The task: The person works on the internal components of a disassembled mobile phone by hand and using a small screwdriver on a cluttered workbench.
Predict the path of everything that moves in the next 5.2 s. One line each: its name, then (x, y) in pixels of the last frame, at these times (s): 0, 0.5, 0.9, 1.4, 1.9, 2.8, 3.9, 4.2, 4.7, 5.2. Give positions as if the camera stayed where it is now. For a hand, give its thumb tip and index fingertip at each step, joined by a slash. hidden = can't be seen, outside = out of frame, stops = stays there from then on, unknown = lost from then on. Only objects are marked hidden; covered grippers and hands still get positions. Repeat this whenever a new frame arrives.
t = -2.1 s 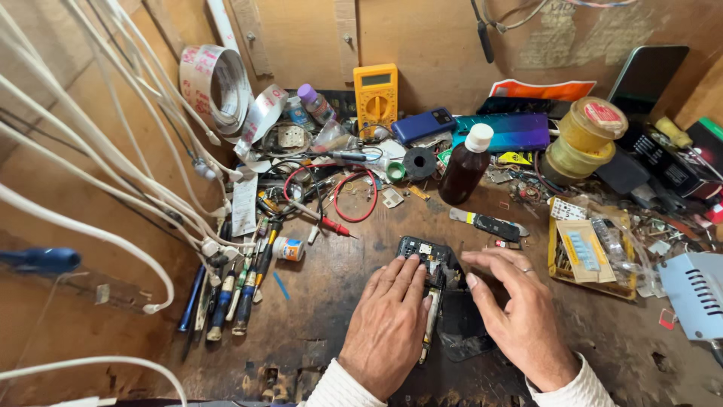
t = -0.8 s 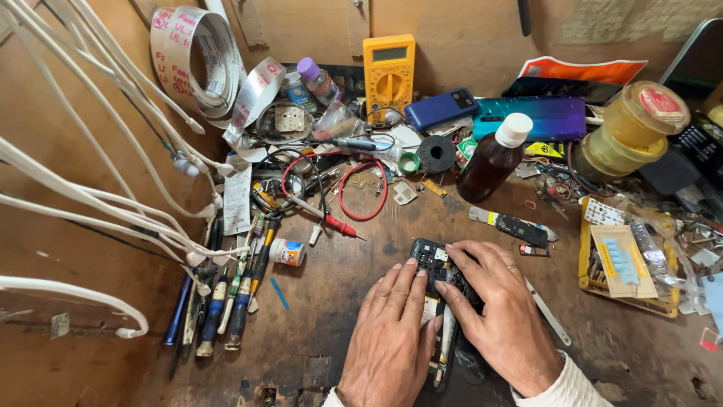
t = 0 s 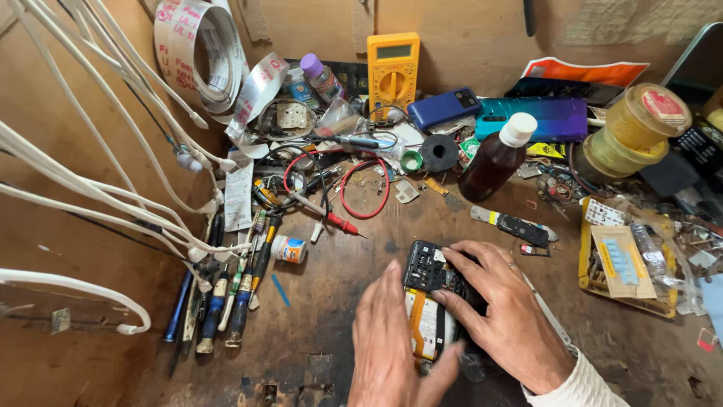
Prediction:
opened smartphone with exposed battery: (427, 308) (429, 311) (434, 326) (434, 329) (435, 323) (434, 323) (428, 332) (429, 333) (428, 336) (429, 340)
black plastic motherboard cover: (430, 268) (431, 270) (439, 278) (439, 278) (439, 278) (443, 271) (436, 280) (437, 280) (436, 283) (433, 287)
left hand: (451, 352)/(387, 271) (453, 368)/(383, 284) (390, 318)/(370, 282) (403, 324)/(390, 294) (421, 313)/(399, 302) (416, 316)/(425, 283) (413, 276)/(420, 276) (416, 279)/(425, 274) (425, 279)/(428, 278) (424, 281)/(422, 273)
right hand: (441, 297)/(446, 255) (439, 295)/(443, 256) (456, 285)/(461, 251) (469, 336)/(475, 344) (456, 342)/(472, 346) (438, 276)/(444, 265) (437, 296)/(430, 269) (438, 299)/(433, 266) (449, 281)/(435, 268) (444, 285)/(435, 273)

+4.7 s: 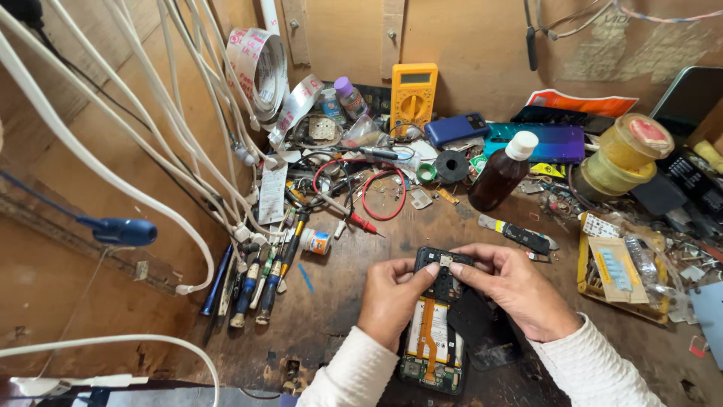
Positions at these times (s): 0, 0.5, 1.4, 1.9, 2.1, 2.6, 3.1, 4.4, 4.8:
left hand: (434, 269)/(437, 270) (434, 271)/(432, 266) (432, 279)/(436, 266) (434, 282)/(436, 266) (435, 287)/(436, 265) (434, 287)/(435, 266) (433, 287)/(433, 266) (399, 253)/(426, 265) (408, 261)/(425, 260)
right hand: (456, 271)/(444, 262) (452, 275)/(443, 266) (448, 284)/(442, 267) (450, 298)/(446, 266) (447, 298)/(441, 266) (446, 296)/(440, 263) (445, 297)/(436, 265) (445, 310)/(459, 264) (446, 307)/(462, 263)

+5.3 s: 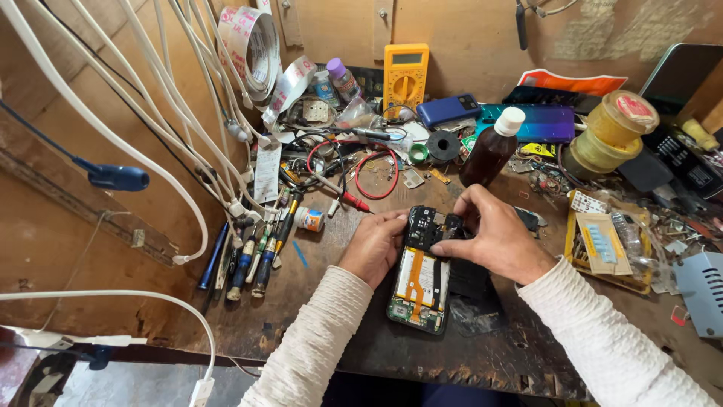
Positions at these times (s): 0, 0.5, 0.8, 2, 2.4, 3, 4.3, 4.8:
black plastic motherboard cover: (430, 231) (465, 213) (444, 228) (441, 230) (431, 232) (425, 230) stops
left hand: (404, 218)/(422, 214) (404, 220)/(407, 195) (416, 217)/(425, 217) (401, 220)/(408, 201) (405, 224)/(421, 212) stops
right hand: (440, 252)/(465, 218) (487, 214)/(481, 201) (473, 227)/(469, 210) (450, 258)/(453, 207) (440, 260)/(435, 209) (436, 259)/(425, 215) (435, 256)/(411, 218) (437, 255)/(409, 217)

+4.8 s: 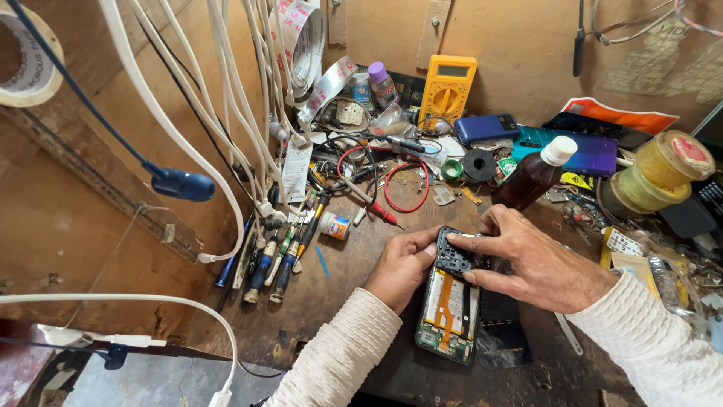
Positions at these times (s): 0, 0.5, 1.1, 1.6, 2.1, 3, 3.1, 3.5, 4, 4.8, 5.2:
left hand: (439, 248)/(455, 232) (438, 249)/(455, 231) (438, 248)/(456, 234) (447, 252)/(455, 231) (447, 253)/(453, 231) (456, 268)/(452, 226) (456, 268)/(451, 226) (453, 269)/(457, 239) (457, 259)/(457, 240) (451, 260)/(450, 240) (453, 246)/(454, 243)
right hand: (471, 281)/(445, 237) (471, 281)/(442, 237) (467, 282)/(442, 238) (467, 282)/(444, 236) (482, 232)/(476, 220) (463, 246)/(464, 242) (466, 248)/(464, 242) (465, 252)/(466, 242) (468, 263)/(465, 244) (471, 258)/(462, 242) (465, 263)/(460, 246)

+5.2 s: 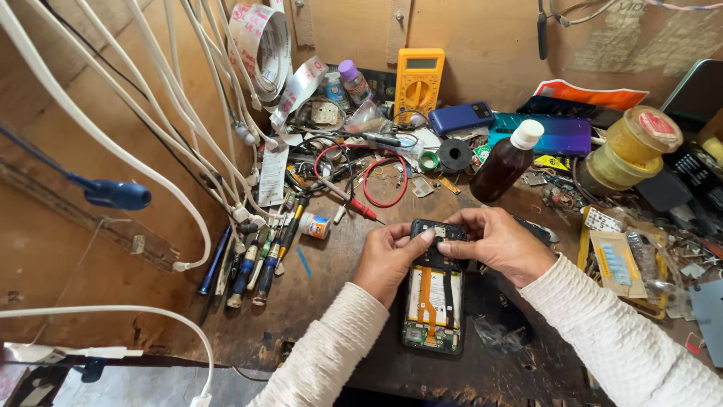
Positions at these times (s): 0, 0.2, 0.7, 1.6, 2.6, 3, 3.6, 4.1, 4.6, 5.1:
black plastic motherboard cover: (438, 245) (439, 244) (441, 245) (438, 244) (436, 242) (467, 211) (478, 220) (458, 234) (473, 239) (468, 242)
left hand: (430, 235)/(432, 232) (432, 236)/(430, 233) (435, 243)/(436, 232) (431, 252)/(434, 235) (397, 209)/(423, 228) (411, 226)/(426, 225) (414, 231)/(428, 223) (413, 230)/(425, 222) (413, 228)/(426, 219) (427, 252)/(429, 224)
right hand: (443, 252)/(439, 235) (446, 251)/(439, 234) (444, 249)/(443, 238) (441, 257)/(440, 235) (447, 261)/(463, 226) (493, 210)/(495, 202) (501, 222)/(500, 216) (488, 229)/(484, 219) (497, 233)/(489, 224) (492, 239)/(483, 230)

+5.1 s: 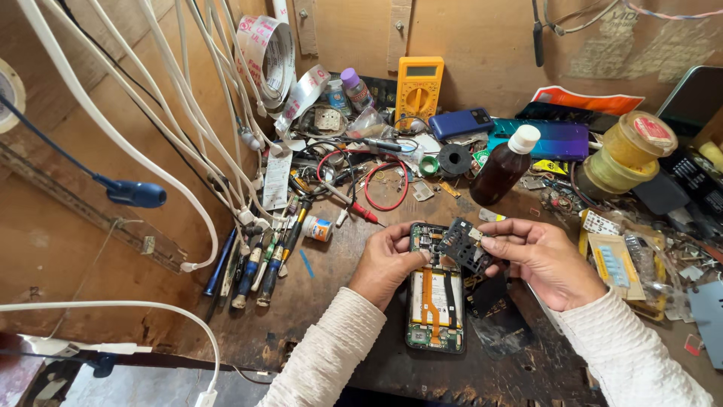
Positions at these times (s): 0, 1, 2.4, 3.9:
black plastic motherboard cover: (467, 246) (439, 247) stops
left hand: (427, 256)/(429, 229) (415, 238)/(426, 229) (422, 243)/(427, 229) (429, 242)/(429, 233)
right hand: (490, 243)/(482, 234) (457, 241)/(455, 229) (446, 272)/(444, 226) (443, 270)/(434, 229)

